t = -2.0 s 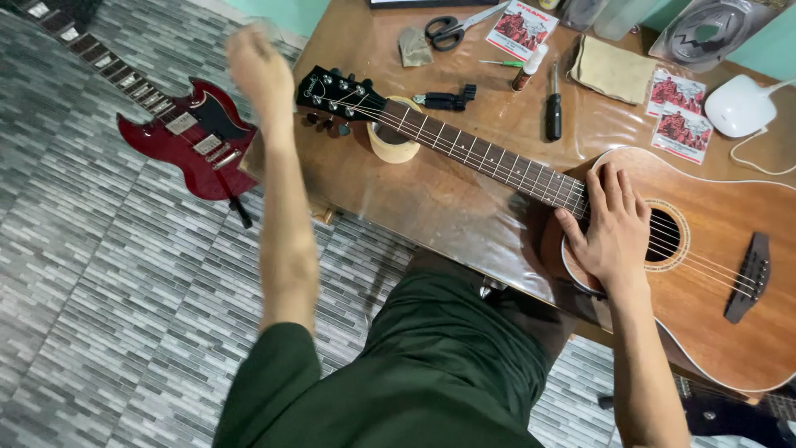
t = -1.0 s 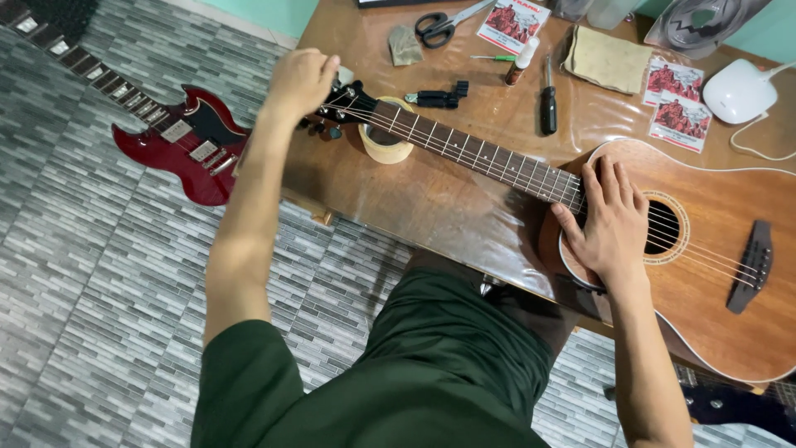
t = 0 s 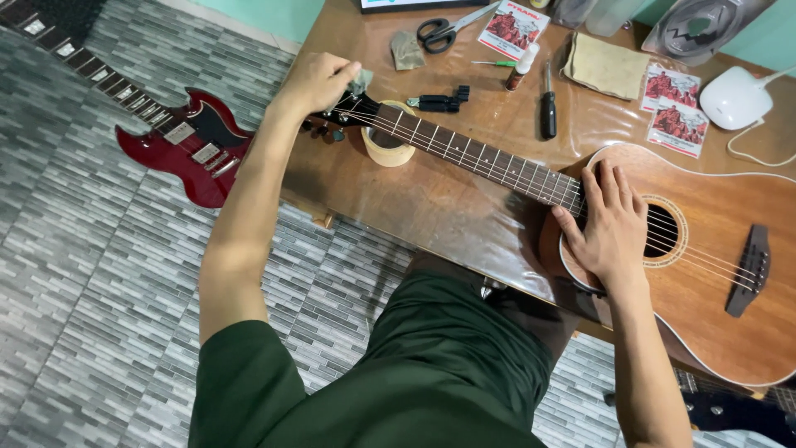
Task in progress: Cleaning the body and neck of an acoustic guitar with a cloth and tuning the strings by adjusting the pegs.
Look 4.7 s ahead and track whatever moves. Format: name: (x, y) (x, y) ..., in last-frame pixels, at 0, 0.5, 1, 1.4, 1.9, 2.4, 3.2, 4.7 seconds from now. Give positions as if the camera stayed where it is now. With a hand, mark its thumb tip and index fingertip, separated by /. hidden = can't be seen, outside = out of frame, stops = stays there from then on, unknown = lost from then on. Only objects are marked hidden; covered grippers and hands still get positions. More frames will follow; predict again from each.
small grey cloth: (361, 81) (360, 78) (264, 12) (314, 66) (307, 75) (321, 71) (300, 121) (312, 78)
left hand: (361, 67)/(340, 94) (348, 86)/(333, 93) (258, 24)/(276, 25) (309, 59)/(303, 90) (305, 76)/(300, 77) (322, 70)/(307, 73) (295, 109)/(286, 113) (310, 79)/(309, 68)

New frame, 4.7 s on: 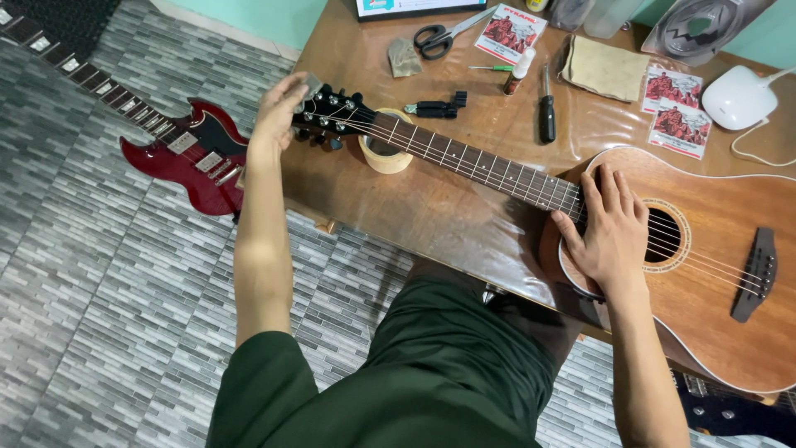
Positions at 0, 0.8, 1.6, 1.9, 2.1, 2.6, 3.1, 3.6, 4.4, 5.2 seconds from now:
small grey cloth: (308, 87) (300, 124) (301, 129) (299, 89) (299, 58) (336, 77) (362, 85) (401, 115) (341, 158) (357, 140)
left hand: (307, 88)/(306, 77) (307, 79)/(293, 99) (297, 118)/(294, 105) (298, 80)/(295, 101) (299, 56)/(300, 74) (335, 79)/(333, 89) (362, 77)/(335, 101) (392, 114)/(389, 122) (326, 142)/(331, 148) (387, 155)/(359, 138)
right hand: (556, 213)/(586, 175) (555, 212)/(585, 174) (555, 210)/(584, 171) (556, 211)/(585, 172) (556, 212)/(585, 173) (556, 210)/(585, 171) (556, 210)/(585, 172) (555, 212)/(584, 173) (518, 218)/(552, 171) (505, 206)/(537, 177)

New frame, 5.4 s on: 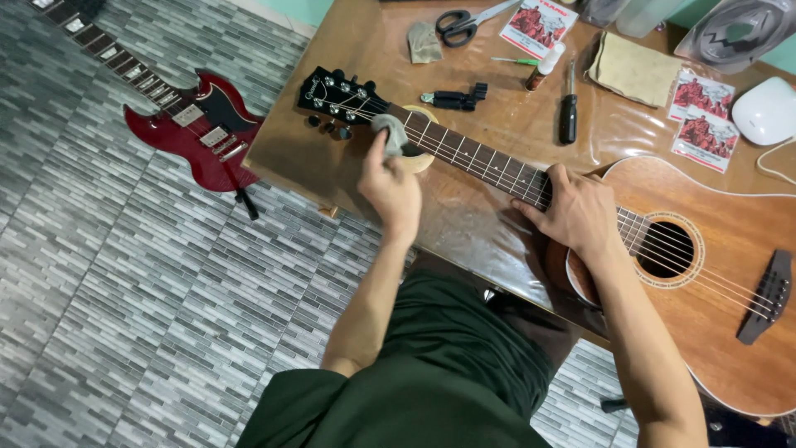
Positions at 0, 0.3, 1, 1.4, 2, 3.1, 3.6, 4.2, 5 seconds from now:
small grey cloth: (389, 132) (396, 77) (515, 197) (567, 187) (398, 123) (652, 237) (724, 278) (678, 317) outside
brown acoustic guitar: (658, 248) (658, 247) (657, 243) (657, 243) (657, 243) (654, 241) (688, 247) (693, 247) (698, 253)
roll of yellowish tape: (410, 141) (410, 141) (410, 141) (406, 141) (393, 139) (408, 139) stops
left hand: (386, 160)/(381, 129) (377, 112)/(386, 95) (490, 189)/(511, 172) (428, 178)/(379, 149) (418, 161)/(385, 129) (465, 172)/(468, 166) (499, 154)/(500, 145) (495, 157)/(492, 147) (502, 165)/(505, 156)
right hand: (518, 208)/(554, 179) (513, 202)/(557, 186) (507, 220)/(540, 154) (585, 203)/(586, 161) (397, 136)/(411, 101) (646, 257)/(681, 230) (719, 299)/(720, 284) (679, 334)/(688, 325) (783, 314)/outside

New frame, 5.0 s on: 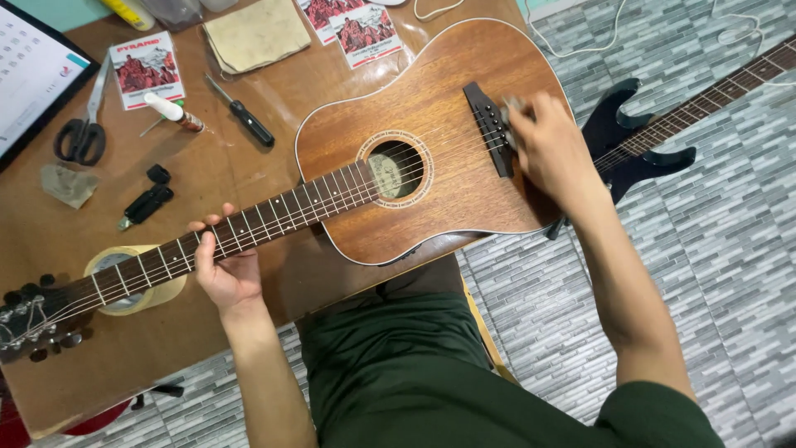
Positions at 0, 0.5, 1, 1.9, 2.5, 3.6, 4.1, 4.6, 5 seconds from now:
small grey cloth: (511, 119) (500, 76) (517, 131) (488, 94) (510, 127) (533, 166) (488, 168) (416, 224) (477, 196)
brown acoustic guitar: (388, 172) (384, 171) (379, 172) (377, 174) stops
right hand: (508, 133)/(511, 112) (505, 87)/(496, 85) (525, 146)/(513, 147) (496, 99)/(483, 86) (510, 132)/(505, 118) (524, 183)/(525, 174) (483, 172)/(484, 167) (409, 231)/(406, 231) (468, 203)/(469, 206)

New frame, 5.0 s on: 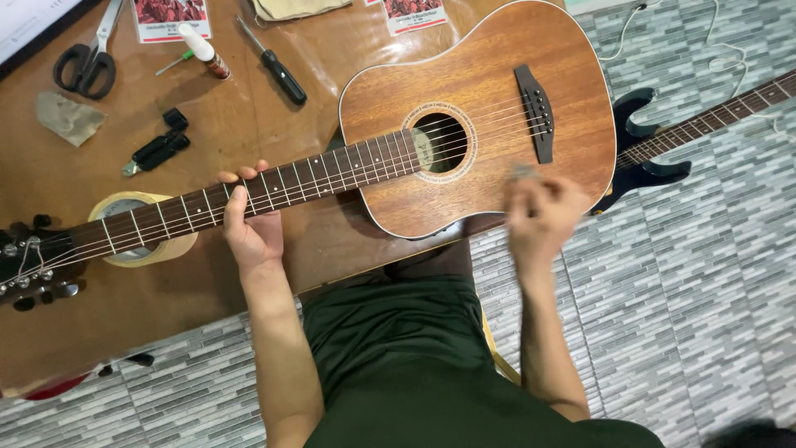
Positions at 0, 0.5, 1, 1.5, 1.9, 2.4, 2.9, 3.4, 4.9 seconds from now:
small grey cloth: (522, 177) (404, 200) (363, 190) (457, 199) (388, 208) (469, 185) (477, 186) (504, 187) (482, 182)
right hand: (512, 183)/(513, 187) (413, 214)/(407, 203) (378, 201)/(370, 195) (491, 184)/(490, 173) (399, 234)/(402, 217) (470, 197)/(469, 187) (436, 195)/(446, 200) (451, 196)/(440, 182) (429, 183)/(424, 174)

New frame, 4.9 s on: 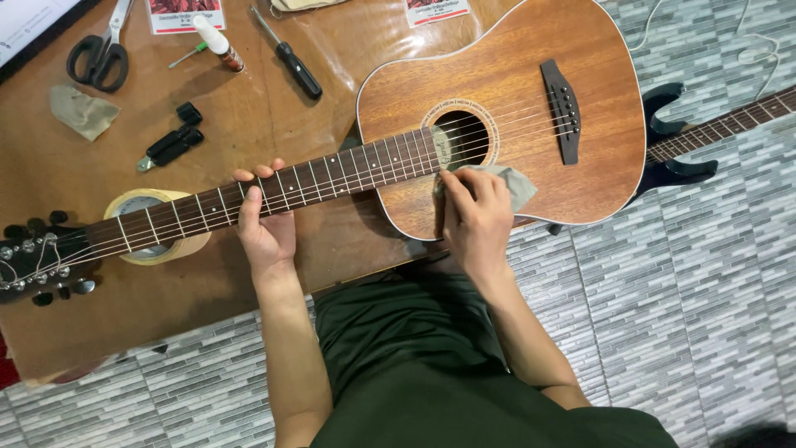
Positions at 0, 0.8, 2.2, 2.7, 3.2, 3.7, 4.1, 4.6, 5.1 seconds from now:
small grey cloth: (505, 185) (503, 196) (541, 189) (509, 180) (505, 97) (472, 111) (435, 117) (441, 98) (359, 129)
right hand: (449, 184)/(444, 176) (445, 178)/(444, 177) (495, 181)/(487, 164) (515, 191)/(511, 183) (528, 99)/(513, 92) (486, 112)/(478, 110) (452, 114)/(440, 115) (459, 89)/(443, 90) (372, 124)/(352, 124)

